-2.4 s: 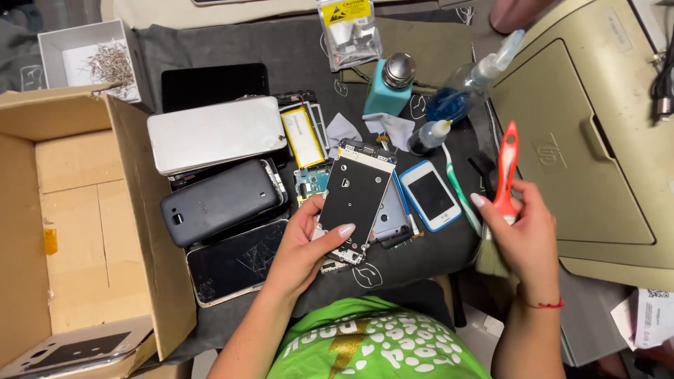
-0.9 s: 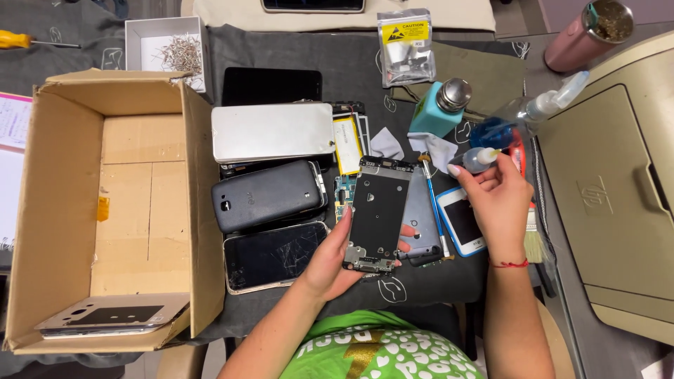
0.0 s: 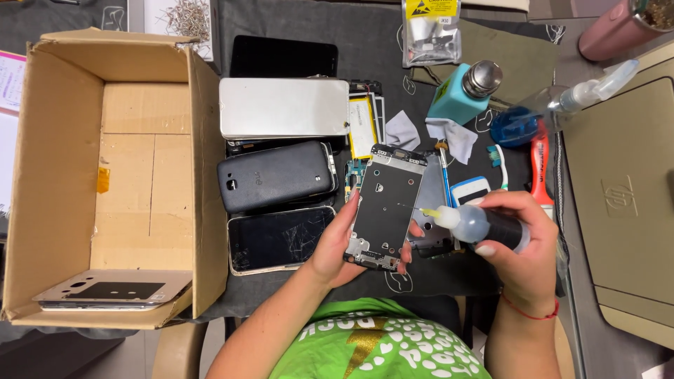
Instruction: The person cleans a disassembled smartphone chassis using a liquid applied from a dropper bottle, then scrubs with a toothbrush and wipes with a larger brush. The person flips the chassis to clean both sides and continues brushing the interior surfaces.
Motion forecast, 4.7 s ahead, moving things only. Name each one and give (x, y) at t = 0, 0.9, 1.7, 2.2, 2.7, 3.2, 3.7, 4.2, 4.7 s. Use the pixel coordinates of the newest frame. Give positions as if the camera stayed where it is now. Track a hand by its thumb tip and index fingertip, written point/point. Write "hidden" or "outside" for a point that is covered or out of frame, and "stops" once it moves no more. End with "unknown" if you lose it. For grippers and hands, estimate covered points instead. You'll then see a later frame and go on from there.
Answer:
needle-tip dropper bottle: (479, 225) (461, 225) (461, 222) (489, 208) (512, 218) (541, 207) (494, 152) stops
green and white toothbrush: (503, 179) (503, 179) (503, 179) (503, 179) (503, 179) (503, 179) (506, 184) (507, 188) (547, 242)
left hand: (358, 191)/(415, 204) (366, 194)/(414, 218) (367, 195)/(416, 220) (364, 196)/(418, 215) (363, 194)/(418, 205) (365, 197)/(420, 207) (365, 192)/(422, 221) (366, 191)/(417, 206) (363, 193)/(413, 192)
right hand: (478, 246)/(484, 206) (455, 229)/(449, 212) (456, 225)/(452, 210) (486, 205)/(483, 200) (517, 217)/(503, 202) (533, 227)/(555, 191) (472, 161)/(508, 144) (503, 195)/(512, 193) (537, 240)/(552, 231)

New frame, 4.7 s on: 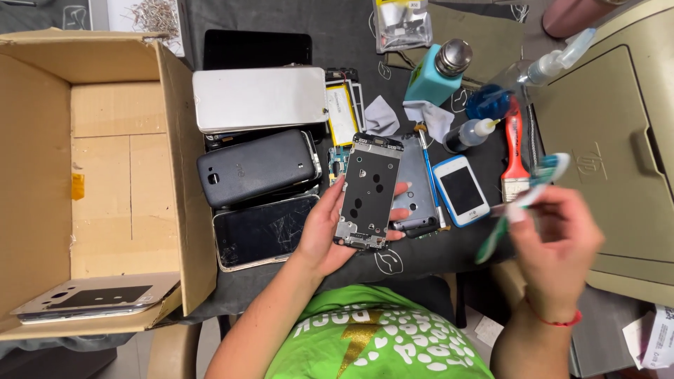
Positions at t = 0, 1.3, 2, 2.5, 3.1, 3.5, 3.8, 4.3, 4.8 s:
disassembled smartphone chassis: (369, 192) (370, 192) (372, 198) (378, 203) (379, 211) (380, 217) (386, 219) (382, 211) (380, 209)
green and white toothbrush: (520, 206) (390, 235) (427, 189) (418, 207) (419, 191) (430, 184) (421, 226) (403, 247) (395, 262)
left hand: (344, 176)/(392, 172) (346, 179)/(388, 176) (351, 182)/(391, 184) (356, 186)/(394, 197) (354, 185)/(403, 203) (363, 191)/(408, 200) (369, 194)/(401, 209) (361, 190)/(404, 200) (359, 190)/(400, 197)
right hand: (512, 207)/(525, 198) (411, 256)/(376, 229) (442, 209)/(419, 181) (435, 233)/(398, 202) (438, 210)/(404, 184) (447, 205)/(420, 177) (437, 250)/(407, 217) (427, 269)/(385, 238) (418, 279)/(381, 255)

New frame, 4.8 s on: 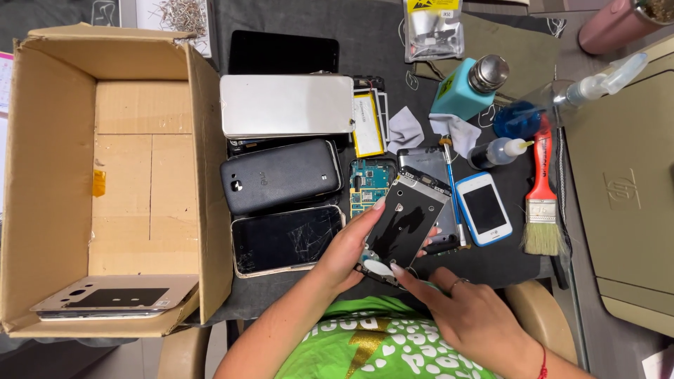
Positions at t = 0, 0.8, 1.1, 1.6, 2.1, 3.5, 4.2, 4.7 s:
disassembled smartphone chassis: (403, 225) (396, 217) (396, 219) (390, 210) (398, 219) (395, 216) (390, 212) (383, 206)
green and white toothbrush: (419, 283) (450, 260) (461, 233) (451, 248) (464, 207) (423, 276) (445, 228) (429, 277)
left hand: (384, 205)/(425, 214) (373, 198)/(417, 201) (373, 199)/(413, 204) (365, 196)/(410, 198) (378, 200)/(423, 209) (370, 200)/(415, 208) (368, 196)/(408, 204) (356, 191)/(405, 191)
right hand: (437, 298)/(401, 271) (458, 276)/(432, 251) (476, 255)/(446, 225) (457, 261)/(431, 236) (474, 219)/(448, 194) (439, 295)/(401, 263) (455, 243)/(427, 213) (443, 292)/(411, 260)

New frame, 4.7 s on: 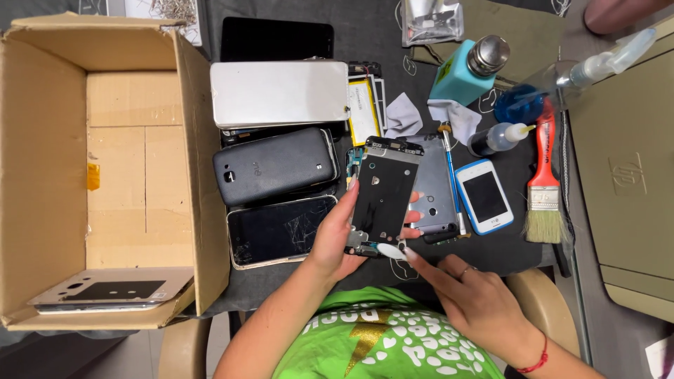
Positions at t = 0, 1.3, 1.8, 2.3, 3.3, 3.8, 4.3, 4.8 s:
disassembled smartphone chassis: (384, 198) (386, 198) (392, 205) (383, 206) (385, 190) (371, 187) (376, 192) (391, 202)
green and white toothbrush: (432, 268) (419, 258) (408, 267) (433, 274) (440, 248) (427, 257) (514, 231) (466, 206)
left hand: (356, 183)/(406, 182) (357, 185)/(409, 185) (365, 188)/(414, 192) (370, 206)/(395, 174) (358, 184)/(402, 169) (338, 179)/(396, 170) (342, 183)/(399, 179) (363, 192)/(418, 186)
right hand: (446, 284)/(414, 252) (429, 276)/(399, 239) (424, 285)/(390, 251) (439, 285)/(426, 257) (442, 270)/(444, 233) (432, 274)/(427, 240) (499, 220)/(501, 205) (472, 223)/(466, 183)

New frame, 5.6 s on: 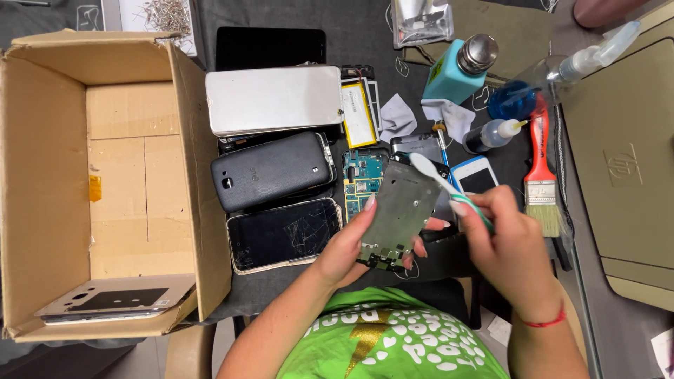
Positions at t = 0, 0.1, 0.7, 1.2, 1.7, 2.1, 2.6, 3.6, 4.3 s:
disassembled smartphone chassis: (399, 212) (396, 210) (411, 226) (418, 235) (420, 236) (404, 220) (415, 224) stops
green and white toothbrush: (456, 195) (472, 197) (472, 204) (474, 209) (484, 214) (502, 213) (494, 211) (490, 214) (453, 211)
left hand: (375, 198)/(426, 200) (371, 196)/(425, 197) (388, 206)/(439, 214) (405, 222)/(447, 226) (405, 226)/(449, 228) (381, 206)/(435, 212) (398, 219)/(438, 213) (398, 224)/(441, 219) (400, 217)/(438, 220)
right hand: (462, 211)/(473, 205) (479, 211)/(485, 211) (477, 217)/(493, 214) (480, 224)/(495, 222) (491, 227)/(501, 224) (507, 226)/(520, 225) (500, 222)/(515, 225) (498, 225)/(513, 225) (460, 221)/(474, 227)

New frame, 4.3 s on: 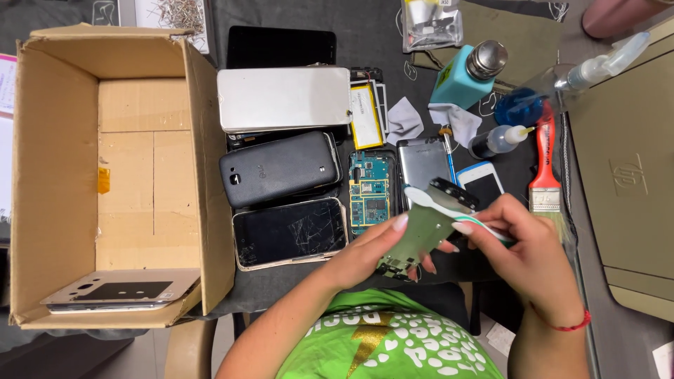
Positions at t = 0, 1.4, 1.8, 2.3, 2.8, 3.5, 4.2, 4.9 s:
disassembled smartphone chassis: (421, 232) (417, 223) (415, 221) (409, 216) (404, 213) (404, 211) (394, 197) (385, 195)
green and white toothbrush: (459, 217) (473, 212) (447, 226) (459, 227) (478, 212) (467, 226) (428, 240) (426, 264)
left hand: (407, 221)/(445, 225) (393, 205)/(440, 214) (381, 199)/(433, 216) (381, 197)/(425, 207) (378, 195)/(423, 200) (376, 194)/(421, 199) (366, 188)/(418, 191) (356, 185)/(407, 180)
right hand: (466, 227)/(479, 233) (478, 222)/(491, 229) (452, 240)/(469, 248) (469, 242)/(488, 252) (483, 225)/(503, 241) (476, 239)/(499, 255) (435, 255)/(458, 263) (437, 274)/(462, 285)

